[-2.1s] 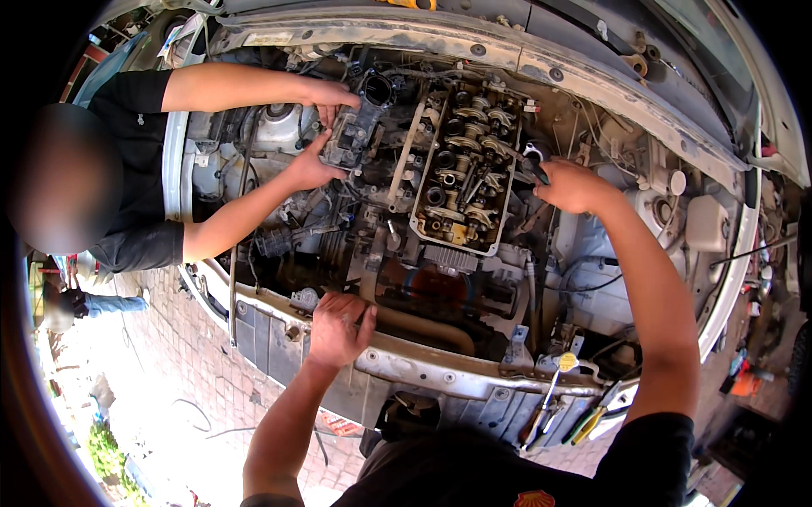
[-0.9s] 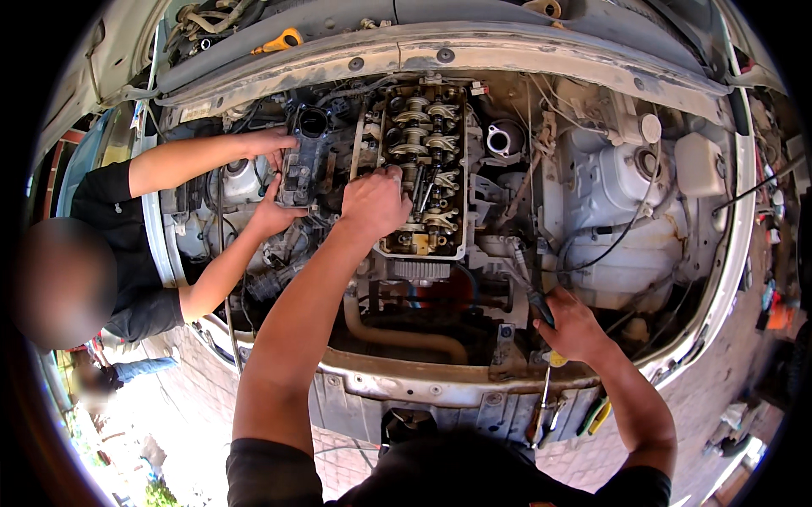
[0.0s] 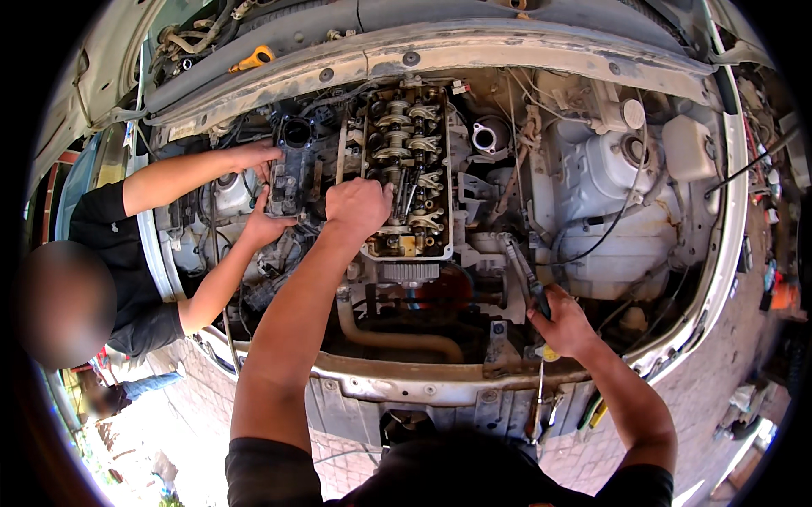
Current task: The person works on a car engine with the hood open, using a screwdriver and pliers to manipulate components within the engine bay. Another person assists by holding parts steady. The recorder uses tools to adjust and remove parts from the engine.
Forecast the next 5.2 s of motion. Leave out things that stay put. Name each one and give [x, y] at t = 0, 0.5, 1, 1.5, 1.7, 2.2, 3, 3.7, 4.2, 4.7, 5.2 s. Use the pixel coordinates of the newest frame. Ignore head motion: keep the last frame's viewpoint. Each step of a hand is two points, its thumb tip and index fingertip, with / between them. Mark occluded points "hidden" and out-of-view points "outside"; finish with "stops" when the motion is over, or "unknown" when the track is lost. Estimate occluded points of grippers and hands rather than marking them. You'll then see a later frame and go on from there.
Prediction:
long-nose pliers with teal and black handles: [534, 290] [535, 289] [534, 289] [534, 290] [534, 289] [534, 289] [496, 220] hidden hidden [404, 182] [423, 184]
L-shaped metal socket wrench: hidden hidden hidden hidden hidden hidden [423, 315] [447, 329] [445, 323] [449, 330] [460, 329]
left hand: [383, 197]/[369, 200] [384, 194]/[369, 198] [387, 199]/[371, 194] [390, 193]/[370, 201] [390, 191]/[368, 201] [390, 195]/[369, 201] [407, 314]/[410, 302] [453, 336]/[453, 317] [448, 332]/[448, 315] [452, 338]/[454, 317] [466, 338]/[463, 318]
right hand: [532, 313]/[539, 307] [531, 312]/[537, 306] [530, 313]/[538, 306] [531, 312]/[538, 307] [531, 312]/[538, 308] [531, 313]/[538, 307] [526, 251]/[521, 229] [422, 195]/[430, 181] [421, 201]/[431, 189] [415, 189]/[428, 178] [444, 199]/[449, 185]

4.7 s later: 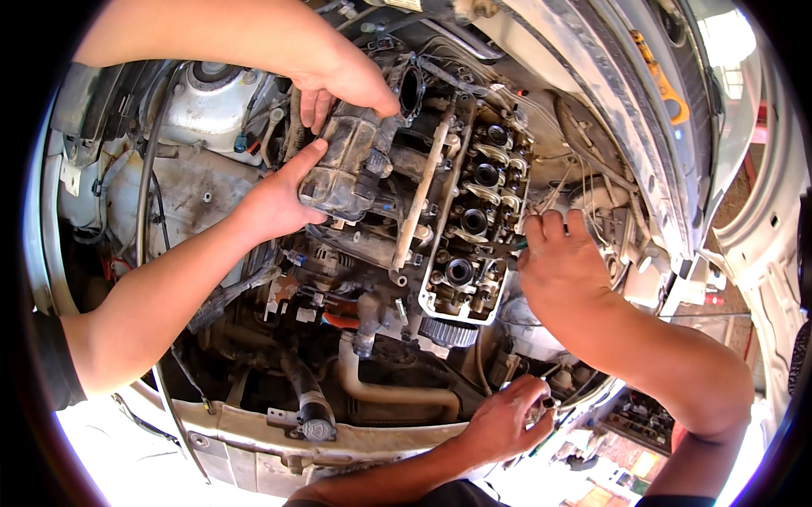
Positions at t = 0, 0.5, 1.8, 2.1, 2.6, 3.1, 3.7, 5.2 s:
long-nose pliers with teal and black handles: [511, 247] [547, 270] [494, 237] [526, 254] [583, 258] [562, 216] [559, 251] [516, 216]
L-shaped metal socket wrench: [542, 406] [539, 402] [545, 406] [545, 407] [541, 407] [535, 405] [531, 405] [526, 374]
left hand: [552, 413]/[544, 395] [549, 410]/[540, 393] [557, 410]/[546, 396] [555, 413]/[546, 397] [550, 414]/[540, 398] [548, 415]/[538, 398] [541, 413]/[534, 397] [526, 382]/[528, 365]
right hand: [540, 272]/[542, 260] [575, 302]/[574, 287] [521, 274]/[521, 256] [560, 287]/[561, 269] [617, 294]/[620, 282] [580, 255]/[585, 237] [576, 297]/[578, 278] [530, 243]/[528, 238]

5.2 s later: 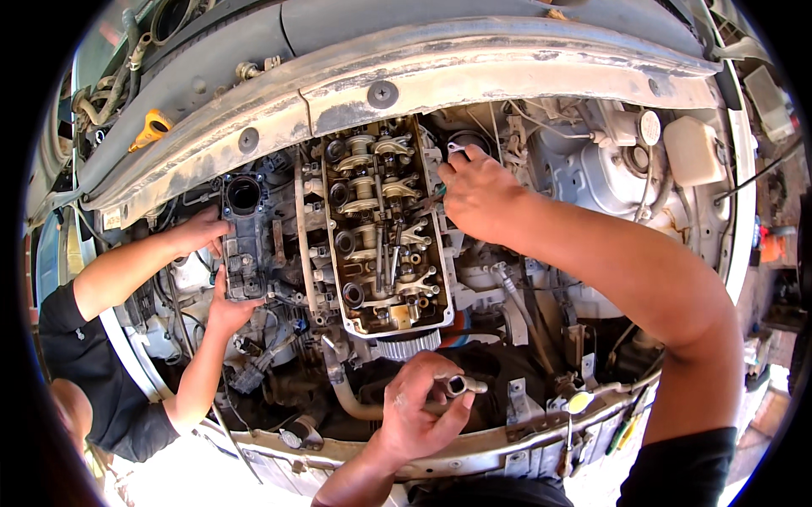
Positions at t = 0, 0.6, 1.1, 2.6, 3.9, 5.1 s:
long-nose pliers with teal and black handles: [436, 193] [432, 197] hidden [424, 156] [409, 144] hidden
L-shaped metal socket wrench: [459, 385] [466, 400] [473, 405] [483, 394] [497, 407] [491, 426]
left hand: [468, 394]/[456, 374] [477, 408]/[469, 388] [483, 412]/[474, 390] [491, 401]/[482, 383] [509, 414]/[497, 391] [501, 436]/[486, 407]
right hand: [472, 209]/[475, 202] [468, 208]/[458, 187] [459, 211]/[453, 191] [474, 187]/[470, 169] [452, 163]/[446, 151] [400, 214]/[406, 195]

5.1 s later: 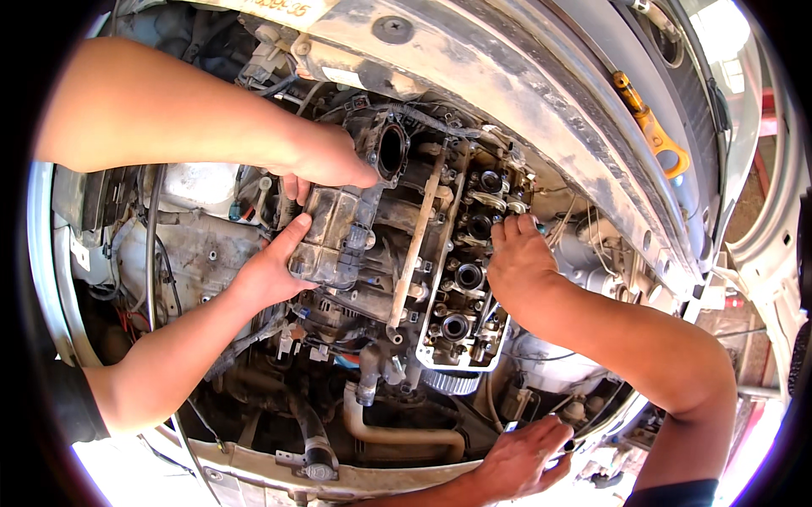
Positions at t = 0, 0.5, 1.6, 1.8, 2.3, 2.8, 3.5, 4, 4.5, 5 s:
long-nose pliers with teal and black handles: hidden [539, 260] [577, 273] [574, 276] [543, 234] [561, 240] hidden hidden hidden [593, 300]
L-shaped metal socket wrench: [565, 446] [563, 450] [549, 451] [549, 450] [546, 451] [541, 447] [522, 448] [533, 448] [536, 441] [542, 439]
long dark cylinder head bolt: hidden [508, 264] [525, 253] [527, 261] [503, 240] stops
left hand: [568, 452]/[566, 433] [566, 456]/[565, 438] [559, 453]/[556, 437] [559, 454]/[555, 437] [558, 455]/[553, 436] [550, 453]/[541, 435] [521, 456]/[514, 436] [534, 452]/[533, 433] [540, 447]/[538, 430] [547, 443]/[545, 429]
right hand: [515, 272]/[517, 256] [573, 290]/[576, 275] [585, 312]/[592, 304] [584, 312]/[591, 307] [551, 261]/[560, 259] [570, 274]/[570, 268] [524, 275]/[507, 244] [525, 265]/[511, 240] [568, 274]/[563, 252] [612, 331]/[612, 319]

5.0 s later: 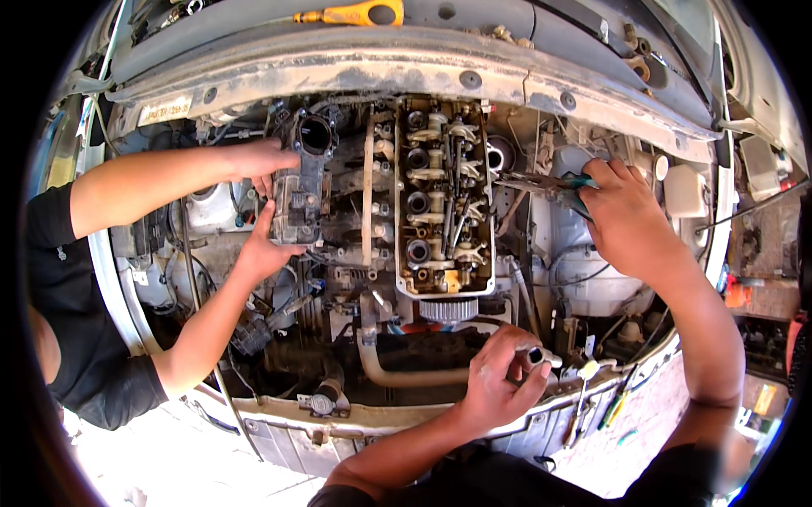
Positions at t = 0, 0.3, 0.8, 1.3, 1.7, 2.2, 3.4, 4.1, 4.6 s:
long-nose pliers with teal and black handles: [556, 186] [541, 233] [520, 245] [538, 197] [454, 130] hidden [537, 200] [527, 221] [572, 317]
L-shaped metal socket wrench: [537, 356] [542, 365] [543, 366] [543, 366] [541, 364] hidden [510, 361] [461, 310] [403, 145]
left hand: [546, 362]/[536, 344] [555, 370]/[546, 350] [556, 372]/[547, 350] [552, 371]/[544, 352] [554, 369]/[545, 348] [555, 354]/[542, 333] [509, 367]/[499, 352] [458, 314]/[432, 300] [407, 149]/[394, 144]
right hand: [593, 215]/[589, 201] [575, 262]/[572, 246] [545, 267]/[545, 257] [554, 224]/[559, 211] [489, 147]/[487, 137] [463, 138]/[467, 127] [540, 222]/[545, 207] [535, 249]/[529, 240] [577, 342]/[577, 330]

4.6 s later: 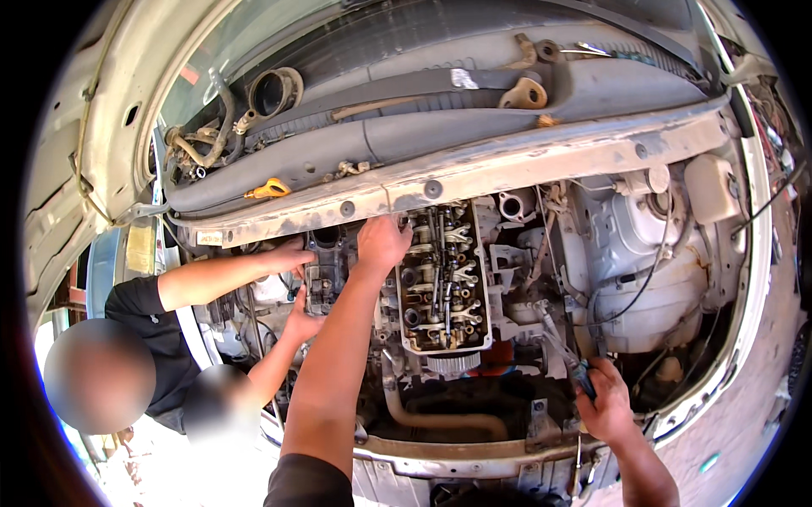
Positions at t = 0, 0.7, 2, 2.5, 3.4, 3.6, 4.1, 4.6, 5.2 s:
long-nose pliers with teal and black handles: [575, 366] [575, 384] stops
left hand: [408, 225]/[398, 222] [411, 217]/[395, 213] [408, 215]/[387, 214] [410, 212]/[388, 214] [410, 212]/[383, 217] [411, 210]/[388, 214] [411, 212]/[387, 216] [410, 212]/[386, 216] [410, 204]/[383, 210]
right hand: [581, 392]/[581, 380] [580, 405]/[584, 394] stops

